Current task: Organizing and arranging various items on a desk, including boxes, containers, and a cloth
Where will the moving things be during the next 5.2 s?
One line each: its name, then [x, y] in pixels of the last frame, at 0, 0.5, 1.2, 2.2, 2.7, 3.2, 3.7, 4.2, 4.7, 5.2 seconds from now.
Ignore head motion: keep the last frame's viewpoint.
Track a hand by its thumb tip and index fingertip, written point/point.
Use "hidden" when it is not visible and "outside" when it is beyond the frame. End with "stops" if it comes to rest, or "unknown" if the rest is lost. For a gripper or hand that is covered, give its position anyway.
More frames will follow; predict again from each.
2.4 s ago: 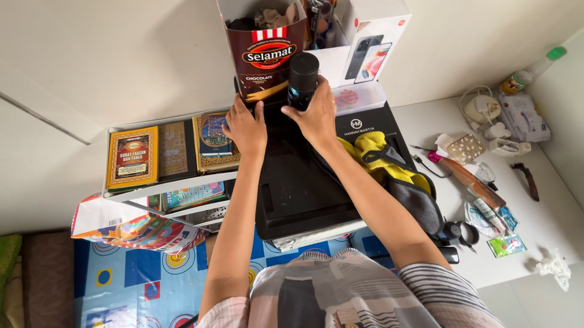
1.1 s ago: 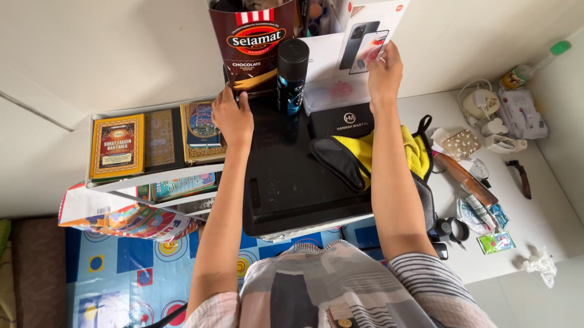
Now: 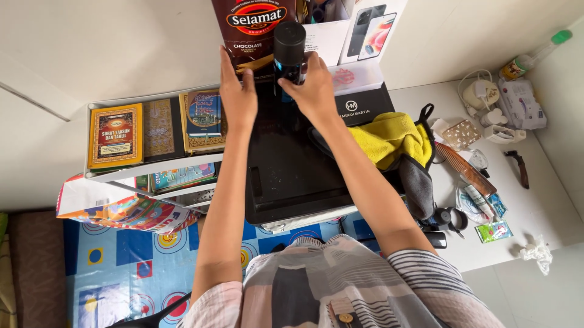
black and blue spray can: [289, 60] [291, 60] [348, 46] stops
white smartphone box: [370, 29] [370, 29] [368, 15] [365, 11] [363, 16] [370, 20] [373, 15] [366, 15] [367, 19] [381, 19]
open white box of toiletries: [324, 27] [324, 27] [324, 27] [324, 27] [325, 11] [332, 17] [327, 19] [324, 22] stops
left hand: [249, 69]/[220, 46] [296, 89]/[272, 76] [364, 69]/[349, 45] [363, 72]/[346, 50] [332, 63]/[333, 45] [333, 58]/[335, 33] [333, 63]/[335, 28] [330, 67]/[342, 43] [334, 69]/[343, 46] [321, 68]/[338, 26]
right hand: [281, 80]/[301, 65] [366, 54]/[365, 44] [369, 40]/[374, 31] [364, 49]/[372, 36] [362, 50]/[372, 37] [365, 50]/[373, 33] [356, 43]/[386, 37] [336, 50]/[365, 42] [335, 44]/[384, 4] [369, 30]/[398, 13]

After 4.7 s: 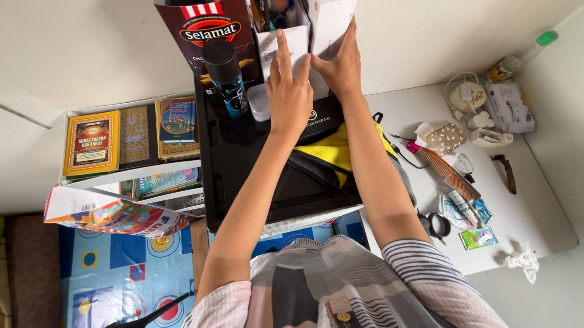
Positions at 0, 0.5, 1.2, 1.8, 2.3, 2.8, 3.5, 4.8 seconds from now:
black and blue spray can: [226, 77] [226, 77] [226, 77] [226, 77] [226, 77] [226, 77] [232, 73] [242, 73]
white smartphone box: [332, 27] [344, 28] [334, 36] [336, 33] [338, 36] [341, 41] [340, 33] [340, 33]
translucent plastic case: [283, 95] [283, 95] [283, 95] [283, 95] [295, 94] [288, 98] [294, 96] [295, 94]
left hand: [301, 79]/[307, 55] [288, 78]/[297, 37] [278, 59]/[284, 27] [282, 68]/[286, 53] [287, 83]/[289, 68] [276, 103]/[276, 91] [241, 101]/[223, 85] [207, 72]/[172, 42]
right hand: [304, 53]/[351, 12] [335, 39]/[364, 21] [345, 56]/[342, 17] [343, 56]/[346, 45] [349, 59]/[349, 38] [359, 60]/[372, 39] [258, 93]/[257, 73] [236, 79]/[268, 51]

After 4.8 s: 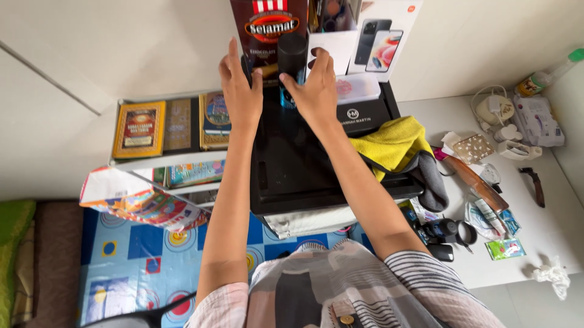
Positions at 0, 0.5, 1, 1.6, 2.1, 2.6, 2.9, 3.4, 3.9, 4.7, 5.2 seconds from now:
brown Selamat chocolate box: [269, 35] [267, 21] [271, 22] [268, 21] [259, 27] [259, 27] [262, 28] [263, 33] [264, 35] [261, 34] [262, 40]
white smartphone box: [383, 40] [383, 40] [383, 40] [383, 40] [383, 40] [383, 40] [383, 40] [383, 40] [383, 40] [373, 38] [370, 55]
open white box of toiletries: [332, 36] [332, 36] [332, 36] [332, 36] [326, 30] [324, 32] [325, 32] [326, 39] [324, 52] stops
left hand: [255, 69]/[231, 39] [268, 32]/outside [263, 23]/[243, 3] [267, 25]/outside [261, 27]/[230, 5] [257, 27]/[228, 3] [263, 28]/outside [260, 35]/[229, 12] [262, 43]/[205, 6] [249, 59]/[231, 42] [247, 84]/[247, 82]
right hand: [283, 75]/[315, 52] [278, 71]/[312, 35] [282, 79]/[311, 55] [282, 78]/[309, 54] [339, 48]/[332, 32] [332, 42]/[326, 35] [331, 45]/[325, 38] [331, 53]/[323, 48] [394, 43]/[410, 24] [387, 46]/[379, 48] [364, 66]/[357, 61]

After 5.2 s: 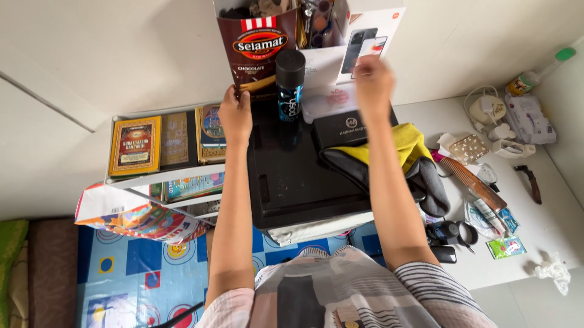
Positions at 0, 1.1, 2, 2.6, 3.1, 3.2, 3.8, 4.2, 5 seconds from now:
black and blue spray can: [289, 85] [266, 85] [268, 79] [259, 92] stops
brown Selamat chocolate box: [258, 47] [270, 62] stops
black roll-on deodorant: [443, 231] [443, 231] [443, 231] [443, 231] [443, 231] [443, 230] [440, 225] [489, 214] [375, 216]
left hand: [244, 92]/[244, 90] [269, 115]/[258, 97] [260, 121]/[248, 91] [276, 138]/[272, 115] [365, 177]/[366, 155] [390, 186]/[396, 165] [439, 230]/[439, 217] [489, 234]/[471, 199] [381, 219]/[361, 194]
right hand: [362, 70]/[354, 65] [264, 106]/[280, 94] [266, 104]/[283, 93] [277, 122]/[280, 112] [377, 158]/[371, 143] [407, 163]/[404, 149] [426, 230]/[431, 212] [482, 215]/[488, 188] [430, 163]/[431, 153]

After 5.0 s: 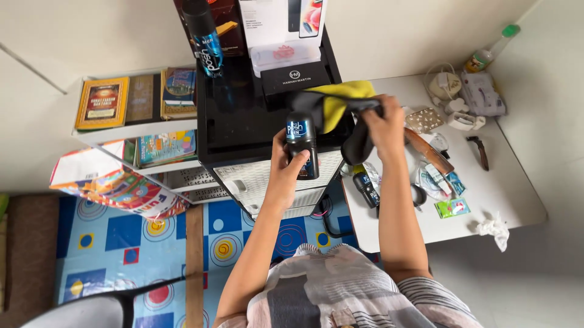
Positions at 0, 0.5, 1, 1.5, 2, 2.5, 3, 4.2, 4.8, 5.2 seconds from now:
black and blue spray can: [203, 38] [203, 38] [203, 38] [203, 38] [203, 38] [202, 34] [206, 36] [204, 54] stops
yellow and grey cloth: [339, 108] [321, 128] [322, 128] [305, 108] [334, 107] [334, 107] [334, 107] [378, 119] [484, 178] [422, 188]
black roll-on deodorant: [301, 146] [302, 144] [309, 163] [276, 141] [241, 80] [233, 50] [232, 42] [228, 47] stops
left hand: [307, 150]/[294, 130] [301, 157]/[300, 134] [316, 180]/[305, 154] [295, 156]/[268, 127] [257, 94]/[230, 73] [210, 64]/[190, 44] [219, 61]/[195, 46] [352, 153]/[361, 136] [370, 187]/[352, 177] [378, 175]/[356, 182]
right hand: [366, 112]/[368, 102] [309, 153]/[337, 128] [318, 135]/[339, 117] [296, 123]/[314, 105] [242, 93]/[250, 47] [233, 59]/[231, 34] [227, 47]/[234, 20] [428, 113]/[424, 111] [544, 156]/[521, 155] [462, 166]/[453, 168]

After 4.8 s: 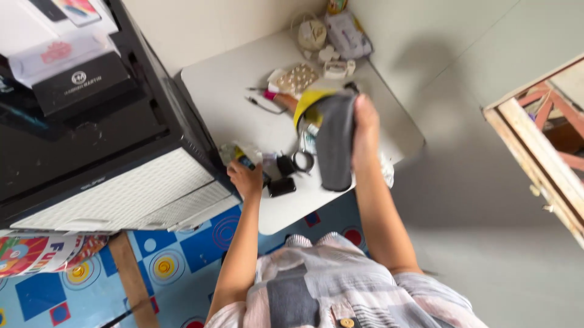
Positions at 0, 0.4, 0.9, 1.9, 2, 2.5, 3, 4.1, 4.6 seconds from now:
yellow and grey cloth: [328, 132] [290, 155] [286, 129] [275, 148] [276, 151] [282, 134] [287, 157] [218, 162] [218, 162]
black roll-on deodorant: [245, 164] [246, 162] [268, 123] [297, 125] [298, 127] [285, 148] [268, 149] outside outside
left hand: [258, 164]/[237, 160] [258, 152]/[245, 164] [264, 126]/[266, 121] [308, 130]/[288, 117] [310, 136]/[289, 118] [292, 160]/[291, 130] [281, 158]/[256, 145] [13, 137]/outside [17, 123]/outside
right hand: [361, 98]/[349, 101] [316, 123]/[310, 127] [281, 136]/[277, 126] [314, 129]/[305, 140] [314, 126]/[305, 136] [300, 110]/[292, 115] [274, 120]/[270, 104] outside outside

